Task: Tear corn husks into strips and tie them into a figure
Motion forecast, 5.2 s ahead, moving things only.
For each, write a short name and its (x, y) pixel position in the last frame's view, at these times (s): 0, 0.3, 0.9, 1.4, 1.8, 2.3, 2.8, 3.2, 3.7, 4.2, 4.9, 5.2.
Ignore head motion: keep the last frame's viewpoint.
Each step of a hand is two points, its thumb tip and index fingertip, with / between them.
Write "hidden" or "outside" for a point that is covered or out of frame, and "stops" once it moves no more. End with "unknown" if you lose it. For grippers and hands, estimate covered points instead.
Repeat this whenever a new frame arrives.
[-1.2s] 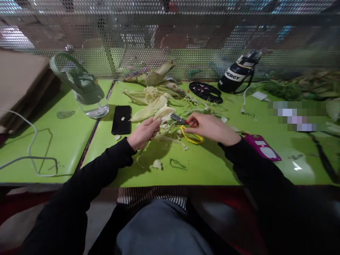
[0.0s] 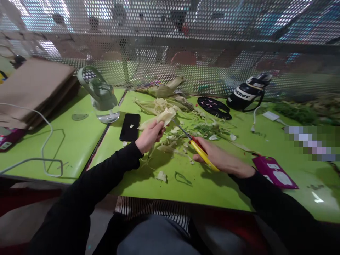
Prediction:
scissors with red and yellow handles: (195, 144) (192, 142) (187, 143) (188, 144) (199, 141) (205, 141) (212, 140) stops
pale corn husk split into strips: (166, 117) (167, 123) (167, 122) (168, 124) (168, 127) (169, 133) (177, 126) (174, 132) (169, 134) (175, 131) (173, 130) (174, 134)
left hand: (164, 121)/(164, 126) (169, 126)/(169, 131) (168, 125)/(170, 132) (171, 126)/(169, 133) (170, 128)/(168, 132) (173, 129)/(179, 123) (176, 138)/(176, 140) (172, 135)/(175, 135) (164, 136)/(169, 139) (176, 142)/(174, 139) (165, 129)/(170, 129) (176, 139)/(175, 140)
right hand: (187, 155)/(189, 144) (186, 157)/(188, 144) (181, 156)/(183, 146) (180, 153)/(188, 152) (192, 144)/(200, 151) (191, 138)/(190, 139) (177, 126)/(178, 131) (177, 128)/(179, 128) (168, 138)/(168, 133) (174, 129)/(176, 129) (179, 126)/(178, 125) (174, 130)/(171, 132)

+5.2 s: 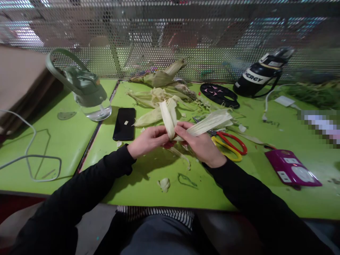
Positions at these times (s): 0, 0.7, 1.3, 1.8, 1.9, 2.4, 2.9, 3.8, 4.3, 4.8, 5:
pale corn husk split into strips: (175, 130) (173, 128) (173, 137) (171, 136) (170, 136) (169, 140) (166, 139) (166, 126) (172, 132) (174, 135) (175, 135)
left hand: (178, 136)/(176, 137) (174, 134)/(174, 133) (179, 142)/(175, 140) (168, 132)/(171, 130) (169, 132)/(172, 132) (176, 139)/(176, 142) (176, 136)/(176, 140) (166, 123)/(171, 131) (177, 138)/(174, 146) (176, 142)/(176, 150) (179, 139)/(179, 146)
right hand: (175, 126)/(171, 128) (182, 119)/(187, 122) (181, 118)/(181, 123) (231, 133)/(206, 151) (184, 138)/(187, 152) (172, 135)/(171, 129) (170, 134)/(167, 132) (171, 135)/(174, 134) (173, 131)/(171, 131) (174, 128)/(174, 128) (179, 121)/(175, 128)

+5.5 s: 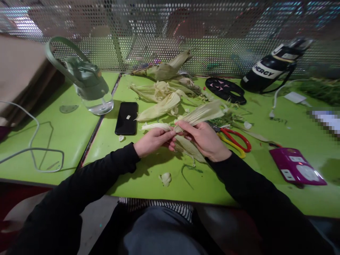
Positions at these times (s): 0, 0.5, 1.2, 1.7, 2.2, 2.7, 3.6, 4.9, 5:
pale corn husk split into strips: (177, 127) (164, 134) (175, 126) (174, 125) (172, 129) (171, 133) (165, 126) (179, 124) (178, 125)
right hand: (177, 121)/(176, 132) (163, 133)/(163, 132) (177, 126)/(176, 125) (173, 131)/(175, 135) (175, 129)/(174, 130) (176, 134)/(173, 137) (172, 138)/(162, 136) (177, 125)/(185, 122) (177, 126)/(184, 123)

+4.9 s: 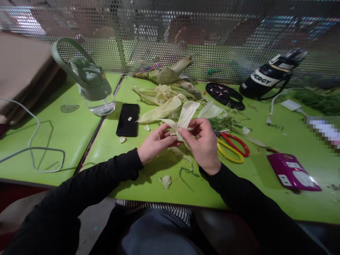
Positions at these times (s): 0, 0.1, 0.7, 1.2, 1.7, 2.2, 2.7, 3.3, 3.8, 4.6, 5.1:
pale corn husk split into strips: (180, 127) (180, 128) (173, 128) (176, 129) (176, 132) (174, 136) (176, 133) (176, 128) (175, 127) (177, 130) (174, 131)
left hand: (182, 137)/(180, 127) (183, 136)/(179, 129) (179, 139)/(177, 139) (184, 134)/(182, 140) (179, 134)/(176, 139) (174, 133)/(175, 137) (174, 134)/(177, 132) (174, 130)/(177, 128) (174, 129)/(176, 130) (180, 128)/(180, 129) (179, 128)/(177, 135)
right hand: (179, 128)/(186, 126) (178, 129)/(186, 126) (174, 136)/(174, 127) (176, 129)/(177, 137) (180, 127)/(179, 132) (178, 133)/(178, 139) (181, 132)/(180, 134) (171, 140)/(174, 137) (171, 139)/(169, 138) (184, 121)/(185, 132) (178, 138)/(180, 142)

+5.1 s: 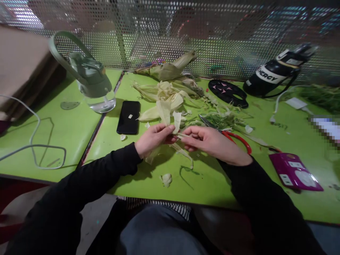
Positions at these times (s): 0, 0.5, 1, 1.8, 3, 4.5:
pale corn husk split into strips: (175, 129) (176, 126) (184, 133) (177, 141) (176, 130) (181, 127)
left hand: (181, 126)/(178, 133) (180, 131)/(177, 128) (189, 145)/(184, 154) (179, 133)/(182, 141) (180, 129)/(180, 128) (180, 130)/(176, 133)
right hand: (179, 137)/(181, 141) (189, 135)/(190, 138) (178, 127)/(183, 135) (181, 135)/(184, 139) (174, 143)/(178, 149) (178, 128)/(178, 128)

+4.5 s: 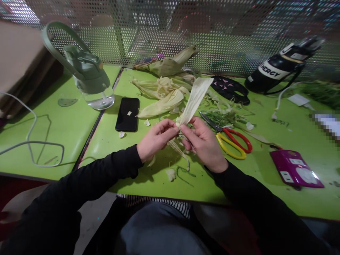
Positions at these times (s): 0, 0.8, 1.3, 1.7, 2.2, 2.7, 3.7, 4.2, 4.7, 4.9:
pale corn husk split into strips: (181, 124) (184, 127) (181, 127) (183, 128) (181, 130) (173, 129) (177, 131) (177, 126) (185, 131) (187, 133)
left hand: (180, 126)/(176, 130) (187, 134)/(178, 132) (177, 138)/(175, 137) (179, 139)/(178, 140) (180, 135)/(179, 137) (174, 125)/(175, 123) (181, 133)/(177, 126) (179, 130)/(175, 126) (187, 141)/(178, 142) (191, 145)/(179, 145)
right hand: (179, 125)/(179, 125) (180, 127)/(183, 130) (181, 126)/(181, 126) (175, 131)/(176, 130) (188, 119)/(180, 120) (170, 137)/(175, 144) (183, 127)/(181, 131) (186, 125)/(182, 131) (187, 122)/(181, 122) (191, 120)/(183, 123)

